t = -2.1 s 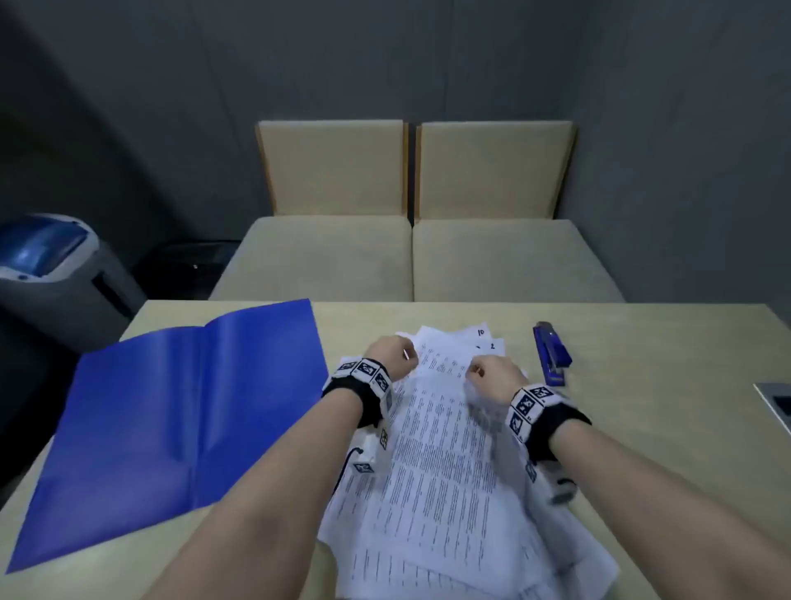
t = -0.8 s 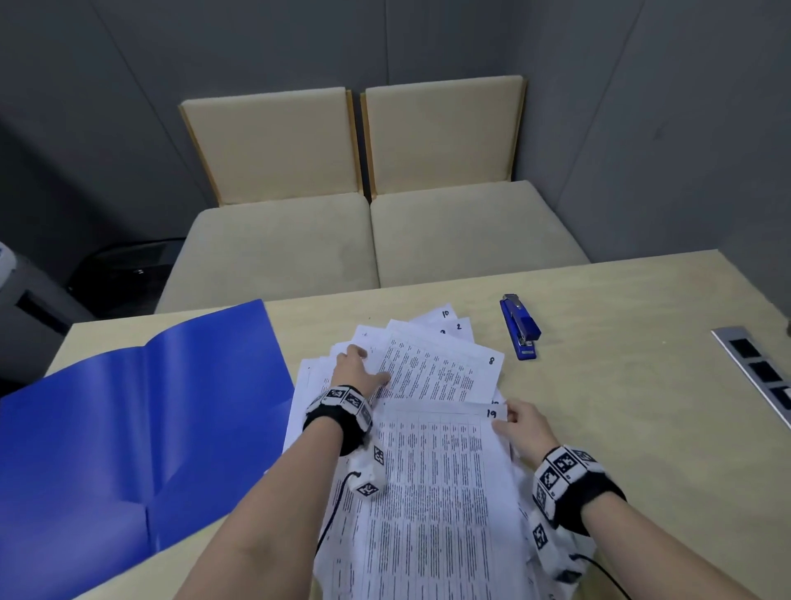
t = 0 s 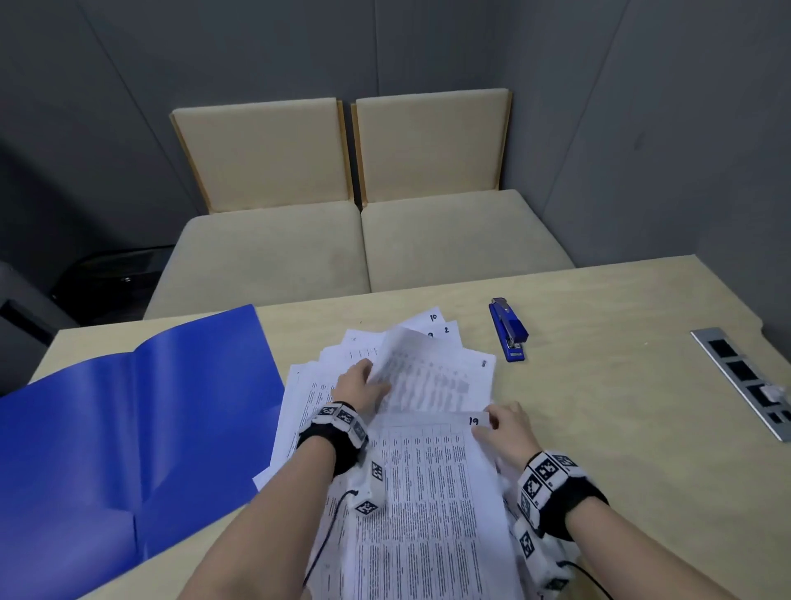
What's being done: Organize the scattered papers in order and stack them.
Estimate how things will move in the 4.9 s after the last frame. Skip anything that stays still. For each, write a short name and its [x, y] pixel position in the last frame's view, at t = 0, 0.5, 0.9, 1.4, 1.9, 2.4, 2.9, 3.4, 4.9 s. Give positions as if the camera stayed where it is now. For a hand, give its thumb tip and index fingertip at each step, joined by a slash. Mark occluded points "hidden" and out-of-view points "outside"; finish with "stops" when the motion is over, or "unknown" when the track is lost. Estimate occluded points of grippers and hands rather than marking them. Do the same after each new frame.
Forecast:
printed sheet numbered 19: [426, 513] [426, 529] [429, 518] [387, 424] [336, 496] [311, 484] [290, 493] [207, 519] [141, 534]
printed sheet numbered 8: [433, 375] [251, 349] [319, 466] [371, 528] [415, 540] [396, 517] [386, 524] [370, 529] [394, 519]
printed sheet numbered 20: hidden [330, 399] [330, 399] [330, 399] [330, 399] [355, 386] [315, 387] [164, 413] [177, 420]
left hand: [385, 385]/[373, 383] [188, 348]/[191, 352] [268, 419]/[269, 419] [332, 467]/[326, 476] [336, 447]/[326, 422] [319, 395]/[331, 385] [297, 403]/[301, 399] [131, 447]/[148, 442] [365, 378]/[366, 359]
right hand: [477, 430]/[485, 431] [489, 433]/[485, 430] [458, 428]/[451, 419] [434, 442]/[444, 425] [477, 453]/[458, 447] [458, 438]/[446, 432] [449, 438]/[434, 432] [427, 442]/[413, 435] [462, 458]/[453, 447]

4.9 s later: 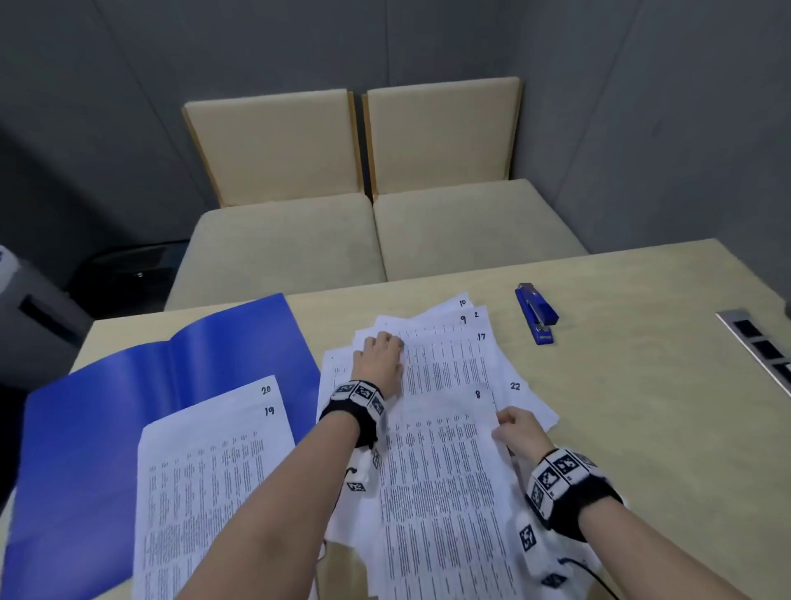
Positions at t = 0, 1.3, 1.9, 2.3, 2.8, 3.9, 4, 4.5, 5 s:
printed sheet numbered 8: [439, 495] [446, 483] [447, 477] [536, 488] [646, 475] [666, 460] stops
printed sheet numbered 9: [426, 324] [365, 212] [440, 354] [523, 372] [610, 381] stops
printed sheet numbered 17: [445, 362] [445, 362] [445, 362] [445, 362] [445, 362] [462, 500] [465, 505] [459, 505] [448, 492]
printed sheet numbered 16: hidden hidden hidden hidden hidden [405, 398] [407, 396] [411, 398] [385, 370]
left hand: [401, 362]/[401, 344] [287, 176]/[288, 183] [404, 370]/[397, 380] [419, 397]/[415, 367] [433, 417]/[416, 347] [384, 424]/[366, 386] [385, 426]/[367, 385] [384, 430]/[368, 378] [320, 329]/[323, 329]
right hand: [498, 437]/[490, 427] [501, 411]/[493, 410] [494, 399]/[500, 402] [593, 414]/[589, 395] [670, 396]/[692, 370] [502, 432]/[514, 426] [498, 434]/[513, 428] [493, 433]/[519, 430] [505, 433]/[516, 425]

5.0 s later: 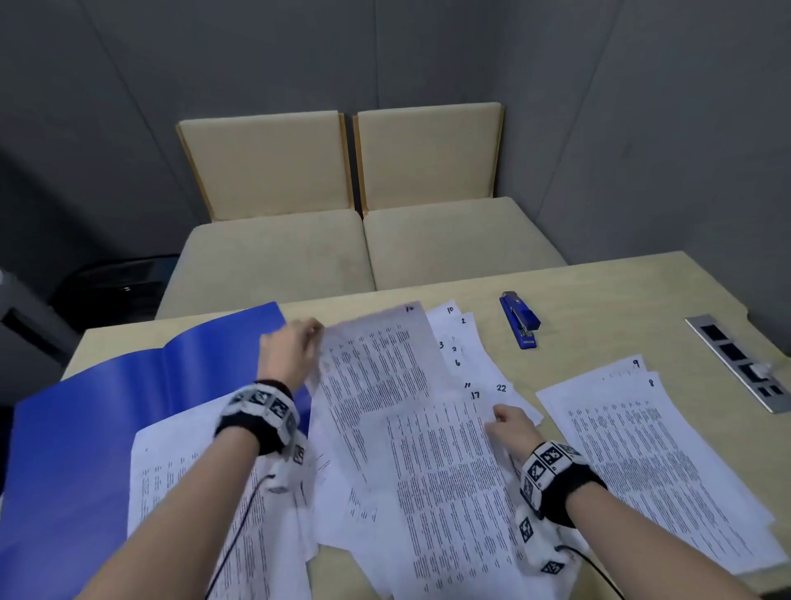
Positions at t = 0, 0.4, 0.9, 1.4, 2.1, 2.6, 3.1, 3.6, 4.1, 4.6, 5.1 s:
printed sheet numbered 19: [235, 520] [235, 520] [235, 520] [235, 520] [228, 516] [233, 448] [215, 380] stops
printed sheet numbered 20: [185, 418] [185, 418] [185, 418] [185, 418] [239, 402] [240, 344] [216, 350] stops
printed sheet numbered 17: [439, 495] [439, 498] [437, 395] [424, 401] [410, 398] [405, 390] [300, 363] [219, 408] [208, 407] stops
printed sheet numbered 16: [377, 371] [365, 327] [420, 510] [425, 512] [431, 491] [426, 468] [310, 477] [226, 514] [197, 496] stops
printed sheet numbered 11: [467, 385] [467, 385] [467, 385] [467, 385] [467, 385] [467, 385] [467, 385] [467, 385] [413, 457] [465, 504] [469, 511]
printed sheet numbered 5: hidden hidden [392, 373] [392, 373] [392, 373] [392, 373] hidden hidden hidden [371, 426] [374, 430]
left hand: [315, 332]/[318, 332] [280, 248]/[281, 253] [386, 406]/[394, 409] [338, 398]/[346, 386] [222, 438]/[215, 406] [206, 362]/[217, 350] [229, 384]/[245, 410] [156, 463]/[121, 450] [360, 408]/[340, 397] [355, 422]/[340, 394] [362, 428]/[338, 396]
right hand: [493, 432]/[502, 424] [498, 433]/[504, 428] [489, 430]/[486, 426] [482, 439]/[472, 426] [466, 424]/[457, 409] [456, 410]/[447, 395] [349, 386]/[338, 375] [379, 399]/[374, 392] [460, 427]/[476, 420] [523, 468]/[529, 453] [526, 473]/[529, 467]

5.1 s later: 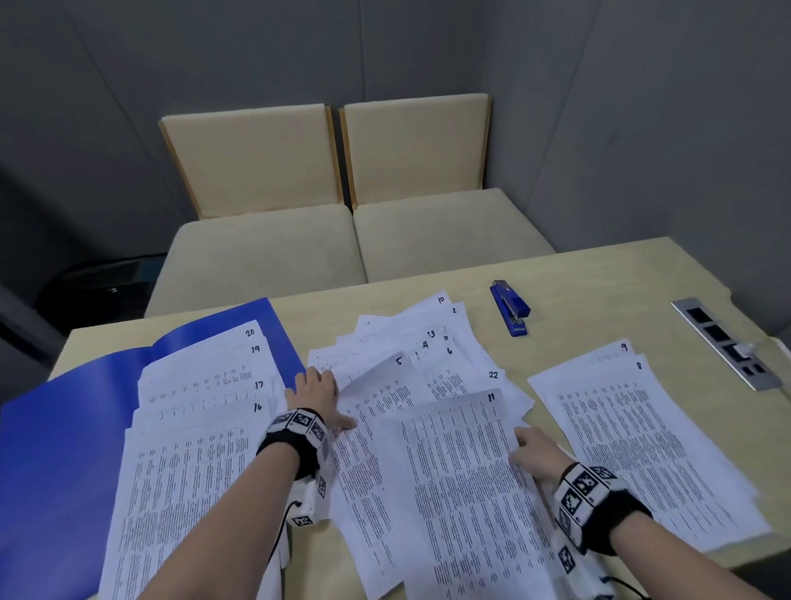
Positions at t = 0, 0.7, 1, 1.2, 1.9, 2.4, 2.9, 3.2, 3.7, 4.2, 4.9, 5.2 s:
printed sheet numbered 8: [645, 448] [645, 448] [645, 448] [645, 448] [645, 448] [645, 448] [645, 448] [645, 448] [613, 349] [599, 334] [576, 326] [576, 326]
printed sheet numbered 9: [581, 364] [581, 364] [581, 364] [581, 364] [581, 364] [581, 364] [581, 364] [581, 364] [560, 345] [563, 331] [561, 311] [561, 311]
printed sheet numbered 11: [463, 495] [438, 472] stops
printed sheet numbered 5: [368, 421] [378, 396] [392, 389] [406, 379] [411, 383] [471, 307] [656, 486] [669, 515] [663, 464] [657, 436] [666, 425] [666, 425]
printed sheet numbered 6: [445, 371] [445, 371] [445, 371] [445, 371] [416, 347] [573, 252] [637, 365] [631, 412] [620, 361] [618, 347] [608, 337] [608, 337]
left hand: [356, 419]/[331, 388] [355, 419]/[343, 384] [361, 390]/[359, 384] [373, 374]/[368, 374] [368, 361]/[359, 345] [363, 417]/[347, 381] [372, 406]/[356, 362] [536, 396]/[550, 375] [565, 398]/[552, 371] [566, 401]/[554, 366] [389, 377]/[370, 357] [389, 385]/[362, 359]
right hand: [519, 456]/[522, 450] [473, 400]/[486, 390] [486, 374]/[482, 366] [471, 383]/[467, 378] [452, 390]/[451, 382] [527, 292]/[524, 274] [666, 422]/[663, 417] [696, 461]/[700, 455] [670, 403]/[672, 398] [663, 387]/[667, 364] [523, 380]/[511, 369] [452, 435]/[456, 399]

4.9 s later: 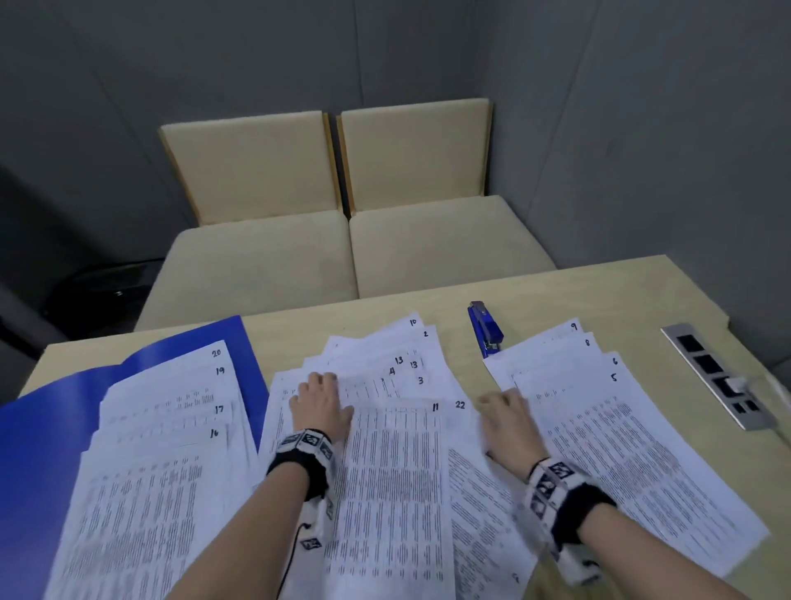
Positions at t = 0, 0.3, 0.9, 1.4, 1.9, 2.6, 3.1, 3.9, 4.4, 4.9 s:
printed sheet numbered 11: [389, 495] [389, 495] [367, 510] [363, 506] [365, 512] [381, 503] [371, 510] outside stops
printed sheet numbered 4: [374, 381] [374, 381] [357, 402] [363, 395] [366, 411] [400, 428] [411, 408] [422, 338] [410, 302] [387, 337]
printed sheet numbered 3: [414, 385] [414, 385] [414, 385] [414, 385] [414, 385] [413, 391] [389, 372] [196, 193] [361, 464] [368, 476]
left hand: [351, 404]/[333, 382] [352, 412]/[327, 383] [309, 445]/[331, 432] [345, 394]/[338, 367] [340, 405]/[353, 398] [410, 378]/[417, 363] [392, 347]/[391, 349] outside/[28, 32] [395, 353]/[389, 345] [397, 360]/[383, 357]
right hand: [486, 414]/[476, 401] [409, 471]/[418, 430] [413, 450]/[429, 410] [404, 437]/[393, 424] [404, 439]/[397, 426] [414, 427]/[410, 428] [414, 430]/[412, 439] [485, 310]/[487, 308] [419, 316]/[416, 320] [397, 367]/[392, 361]

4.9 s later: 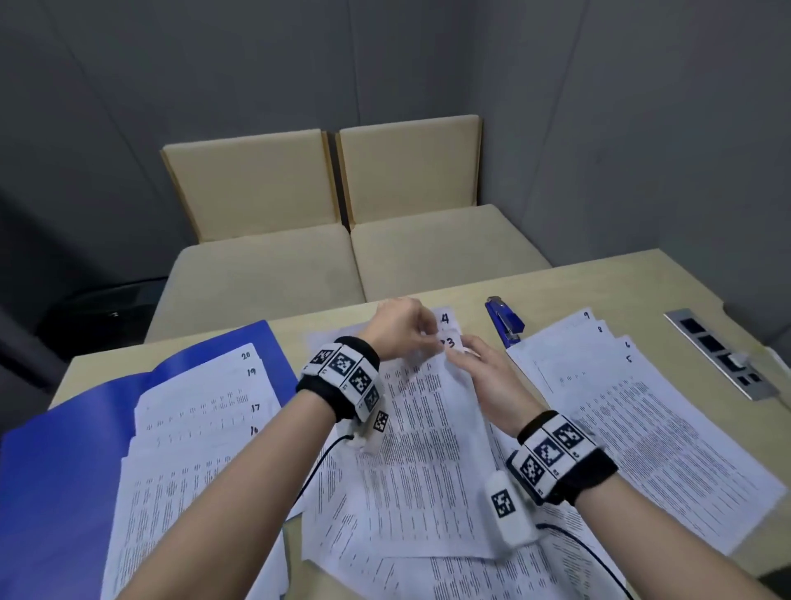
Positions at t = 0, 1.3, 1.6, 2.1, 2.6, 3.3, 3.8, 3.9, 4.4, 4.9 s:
printed sheet numbered 4: [433, 322] [433, 387] [429, 393] [466, 380] [449, 383] [450, 390] [439, 391] [434, 392] [424, 395] hidden
printed sheet numbered 3: [426, 452] [437, 477] [435, 486] [483, 461] [461, 398] [455, 405] [453, 405] [452, 407] [443, 411] hidden
printed sheet numbered 2: hidden [439, 327] [405, 242] [398, 454] [429, 498] [428, 485] [423, 492] [419, 497] [422, 516] [426, 516]
printed sheet numbered 1: hidden hidden [439, 346] [439, 346] [439, 346] [439, 346] [360, 322] [347, 306] [375, 273] [390, 335]
left hand: [445, 342]/[431, 340] [406, 311]/[409, 304] [352, 206]/[356, 208] [399, 354]/[400, 361] [435, 412]/[437, 411] [425, 352]/[429, 335] [399, 319]/[422, 311] [392, 293]/[417, 284] [355, 210]/[356, 213] [382, 254]/[384, 266]
right hand: [446, 348]/[439, 343] [485, 415]/[489, 420] [483, 415]/[487, 425] [484, 414]/[485, 413] [473, 389]/[463, 403] [472, 430]/[470, 419] [473, 432]/[468, 417] [473, 435]/[467, 420] [478, 443]/[470, 425] [482, 427]/[476, 416]

